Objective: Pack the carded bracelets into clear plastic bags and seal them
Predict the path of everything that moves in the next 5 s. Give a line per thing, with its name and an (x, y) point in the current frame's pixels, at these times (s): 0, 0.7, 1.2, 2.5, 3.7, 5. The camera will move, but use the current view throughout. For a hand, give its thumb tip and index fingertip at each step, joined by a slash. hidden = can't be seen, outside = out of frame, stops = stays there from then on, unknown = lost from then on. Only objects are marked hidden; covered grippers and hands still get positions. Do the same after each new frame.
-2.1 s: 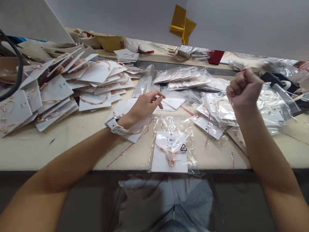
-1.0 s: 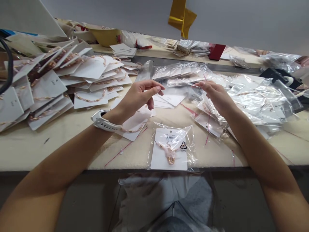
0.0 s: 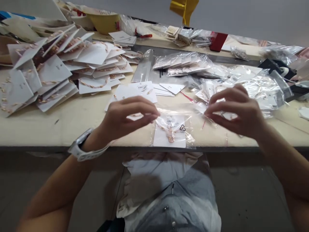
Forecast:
carded bracelet in clear plastic bag: (171, 130) (172, 130) (171, 130) (176, 127) (185, 103) (178, 120)
left hand: (158, 118)/(160, 118) (154, 143)/(157, 143) (154, 144)/(159, 144) (177, 155)/(184, 130) (182, 84)/(175, 94) (168, 103)/(171, 113)
right hand: (206, 113)/(209, 115) (197, 144)/(198, 149) (195, 146)/(199, 152) (195, 106)/(192, 109) (222, 97)/(217, 94) (185, 141)/(184, 145)

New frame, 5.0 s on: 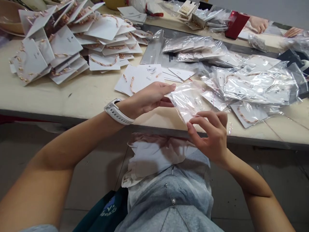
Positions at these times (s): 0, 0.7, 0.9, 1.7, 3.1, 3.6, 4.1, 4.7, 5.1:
carded bracelet in clear plastic bag: (186, 103) (185, 107) (184, 107) (182, 112) (180, 115) (180, 115) (180, 115) (176, 115) (176, 115)
left hand: (177, 86)/(179, 97) (173, 123)/(175, 117) (172, 127)/(182, 117) (166, 127)/(171, 130) (185, 76)/(183, 76) (181, 60)/(183, 59) (172, 75)/(173, 74) (152, 127)/(164, 122) (149, 128)/(162, 125)
right hand: (191, 122)/(190, 127) (188, 120)/(192, 127) (186, 121)/(191, 128) (204, 109)/(209, 116) outside/(202, 9) (201, 49)/(199, 69) (210, 79)/(210, 80) (197, 136)/(193, 138) (194, 139)/(194, 143)

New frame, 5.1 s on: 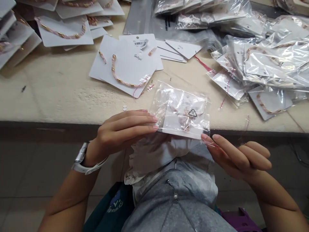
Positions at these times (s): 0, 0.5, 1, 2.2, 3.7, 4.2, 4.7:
carded bracelet in clear plastic bag: (182, 112) (183, 113) (181, 115) (205, 122) hidden hidden hidden
left hand: (146, 129)/(164, 130) (149, 131)/(163, 134) (150, 148)/(152, 114) (198, 117)/(200, 83) unknown
right hand: (204, 139)/(205, 145) (201, 139)/(202, 145) (199, 148)/(202, 144) (204, 99)/(201, 82) outside (212, 38)/(213, 43) (221, 34)/(214, 46)

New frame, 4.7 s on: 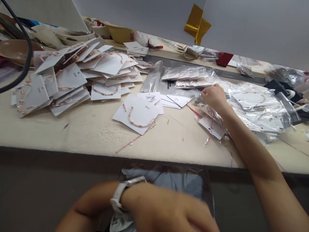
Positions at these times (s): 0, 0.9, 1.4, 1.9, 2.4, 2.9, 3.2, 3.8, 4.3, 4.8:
white card with pink and gold bracelet: (137, 113) (146, 110) (162, 61) (180, 97) (199, 98) (227, 95) (217, 101) (198, 113) (194, 114) (205, 94)
clear plastic bag with recycling mark: (199, 97) (207, 71) (166, 131) (167, 133) (169, 131) (167, 127) (166, 132) (167, 132) (166, 129) (167, 126)
clear plastic bag with recycling mark: hidden (208, 73) (165, 146) (168, 145) stops
left hand: outside (148, 96)/(145, 98) (152, 42)/(151, 45) (167, 79)/(164, 84) (166, 128)/(181, 101) (170, 93)/(172, 99) (172, 102)/(174, 102) (175, 106)/(174, 83) (174, 100)/(176, 97) (174, 106)/(179, 94)
right hand: (204, 93)/(201, 98) (216, 91)/(216, 92) (184, 143)/(178, 146) (198, 99)/(188, 100) (208, 93)/(202, 91) (237, 85)/(233, 83) unknown

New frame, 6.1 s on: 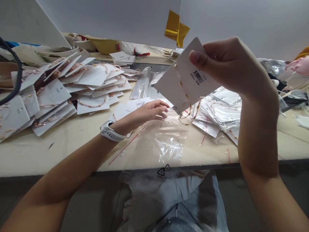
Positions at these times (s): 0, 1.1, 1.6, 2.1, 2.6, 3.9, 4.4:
white card with pink and gold bracelet: hidden (192, 96) (196, 96) (199, 98) (219, 94) (181, 135) (180, 136)
clear plastic bag with recycling mark: (163, 145) (167, 142) (158, 148) (156, 135) (154, 123) (160, 134) (160, 133)
left hand: (169, 108)/(170, 110) (177, 119)/(183, 119) (172, 172)/(188, 155) (177, 204)/(185, 202) (145, 106)/(147, 106) (180, 134)/(179, 137) (175, 135)/(177, 139)

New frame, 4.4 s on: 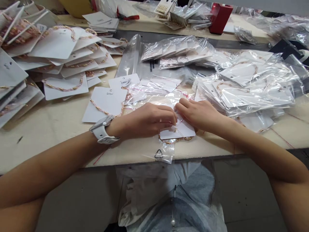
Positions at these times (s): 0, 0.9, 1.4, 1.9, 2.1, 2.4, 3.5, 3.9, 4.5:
white card with pink and gold bracelet: (177, 125) (176, 122) (176, 125) (177, 123) (177, 122) (177, 121) (190, 137) (198, 137) (197, 141)
clear plastic bag with recycling mark: (154, 122) (151, 124) (147, 124) (147, 124) (147, 124) (147, 124) (146, 118) (151, 117) (152, 116)
left hand: (172, 125)/(173, 129) (174, 110)/(171, 108) (168, 121)/(180, 99) (173, 120)/(184, 95) (173, 122)/(184, 96) (172, 124)/(184, 98) (178, 149)/(200, 120) (176, 147)/(197, 127) (172, 126)/(190, 112)
right hand: (186, 113)/(179, 111) (190, 115)/(183, 105) unknown

